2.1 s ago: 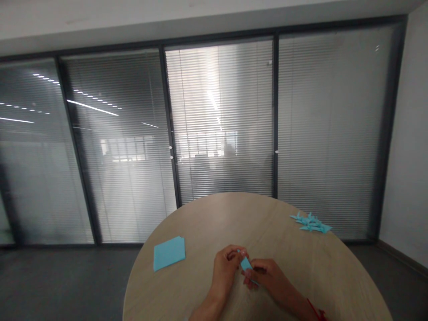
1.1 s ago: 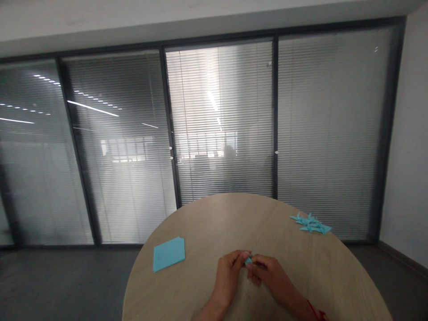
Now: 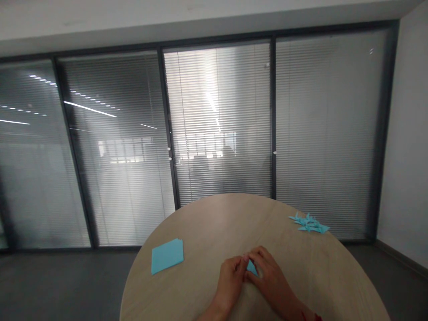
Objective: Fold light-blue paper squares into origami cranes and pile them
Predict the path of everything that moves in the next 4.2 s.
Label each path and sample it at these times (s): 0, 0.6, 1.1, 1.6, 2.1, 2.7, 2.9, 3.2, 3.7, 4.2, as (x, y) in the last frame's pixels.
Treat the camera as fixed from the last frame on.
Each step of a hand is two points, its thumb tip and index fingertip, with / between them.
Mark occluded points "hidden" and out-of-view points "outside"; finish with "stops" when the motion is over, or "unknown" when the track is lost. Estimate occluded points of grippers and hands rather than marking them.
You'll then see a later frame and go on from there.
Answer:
light-blue origami paper crane: (251, 267) (250, 260) (248, 257) (249, 256) (250, 259) (251, 262) stops
left hand: (249, 254)/(250, 274) (247, 253)/(259, 265) (252, 257)/(260, 266) (252, 260)/(253, 259) (251, 260)/(253, 254) (252, 262)/(254, 260) (252, 262)/(255, 260) (253, 263)/(255, 262) (254, 264)/(257, 268) (252, 263)/(256, 263)
right hand: (245, 271)/(243, 263) (250, 260)/(244, 259) (252, 257)/(244, 256) (252, 255)/(247, 259) (252, 255)/(247, 260) (252, 257)/(249, 264) (252, 257)/(250, 264) (253, 257)/(252, 266) stops

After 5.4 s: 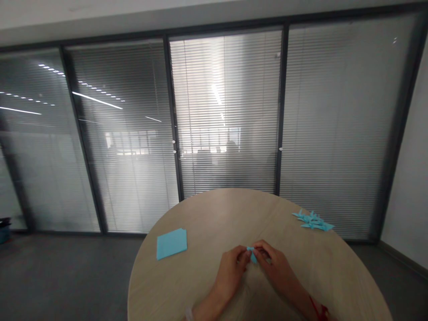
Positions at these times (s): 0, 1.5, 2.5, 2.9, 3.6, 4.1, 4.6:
left hand: (250, 252)/(255, 256) (251, 255)/(255, 267) (252, 257)/(258, 262) (253, 259)/(256, 247) (250, 252)/(256, 250) (254, 255)/(259, 254) (254, 253)/(256, 258)

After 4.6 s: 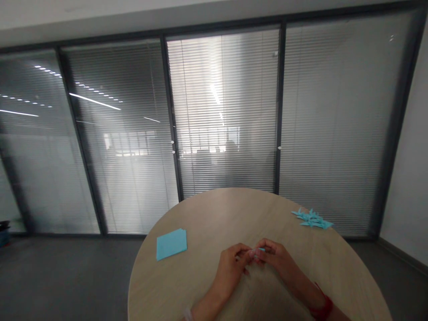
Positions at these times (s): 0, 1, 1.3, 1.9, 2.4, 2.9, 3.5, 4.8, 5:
left hand: (254, 252)/(256, 257) (250, 250)/(251, 260) (249, 249)/(249, 259) (251, 247)/(251, 258) (251, 246)/(253, 258) (257, 253)/(255, 256) (258, 255)/(256, 256) (249, 248)/(248, 251) (248, 248)/(247, 251)
right hand: (254, 250)/(257, 256) (253, 249)/(256, 256) (254, 247)/(257, 254) (254, 248)/(255, 257) (256, 244)/(261, 248) (258, 242)/(260, 249) stops

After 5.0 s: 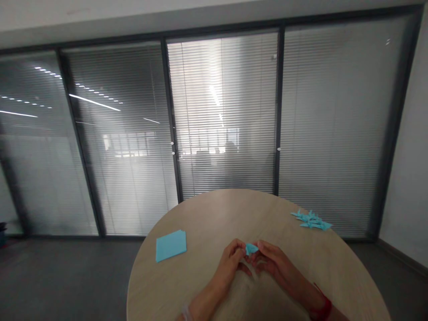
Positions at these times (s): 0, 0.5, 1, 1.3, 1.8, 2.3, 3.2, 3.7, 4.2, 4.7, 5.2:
light-blue origami paper crane: (251, 249) (251, 255) (251, 255) (253, 259) (251, 256) (250, 257) stops
left hand: (248, 250)/(247, 253) (249, 253)/(249, 257) (251, 255)/(251, 258) (254, 261)/(252, 265) (251, 254)/(250, 259) (251, 254)/(249, 259) (251, 258)/(250, 263) (249, 253)/(249, 260) (251, 253)/(251, 261) (253, 259)/(254, 264) (252, 254)/(252, 262)
right hand: (260, 245)/(254, 256) (255, 254)/(253, 257) (254, 259)/(254, 258) (253, 266)/(254, 262) (255, 260)/(254, 259) (253, 257)/(255, 264) (254, 252)/(255, 255) (249, 268)/(252, 257) (251, 263)/(253, 259) (251, 265)/(252, 262) (254, 260)/(250, 257)

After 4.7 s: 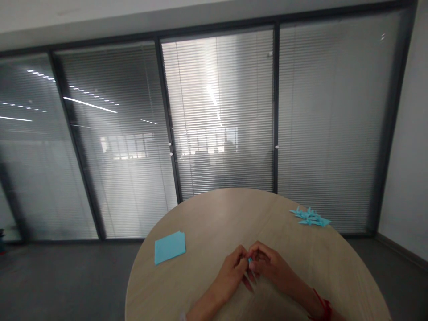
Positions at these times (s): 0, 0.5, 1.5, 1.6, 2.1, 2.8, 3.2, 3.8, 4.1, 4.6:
light-blue origami paper crane: (250, 260) (250, 258) (251, 256) (250, 258) (250, 259) (251, 267) (250, 269) (250, 272) (250, 273) (248, 257)
left hand: (251, 258)/(252, 263) (249, 253)/(250, 261) (248, 255)/(248, 260) (248, 254)/(248, 260) (248, 250)/(247, 258) (250, 255)/(249, 265) (249, 255)/(249, 267) (250, 257)/(250, 269) (250, 257)/(250, 270) (245, 245)/(244, 256)
right hand: (249, 264)/(250, 261) (252, 258)/(248, 256) (252, 256)/(252, 257) (250, 255)/(252, 259) (250, 254)/(254, 262) (251, 262)/(252, 268) (250, 265)/(252, 270) (249, 267)/(251, 273) (249, 268)/(251, 272) (252, 255)/(254, 262)

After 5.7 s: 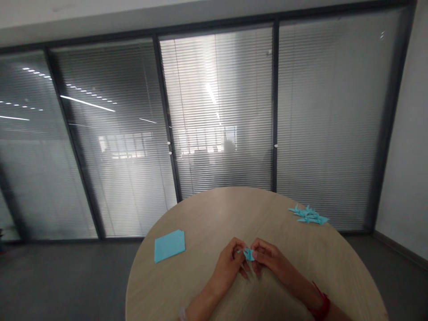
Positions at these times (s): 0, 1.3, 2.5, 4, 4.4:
light-blue origami paper crane: (249, 255) (248, 259) (252, 259) (252, 246) (251, 243)
right hand: (251, 251)/(253, 257) (249, 257)/(251, 262) (251, 258)/(253, 265) (261, 247)/(264, 258) (263, 243)/(264, 253)

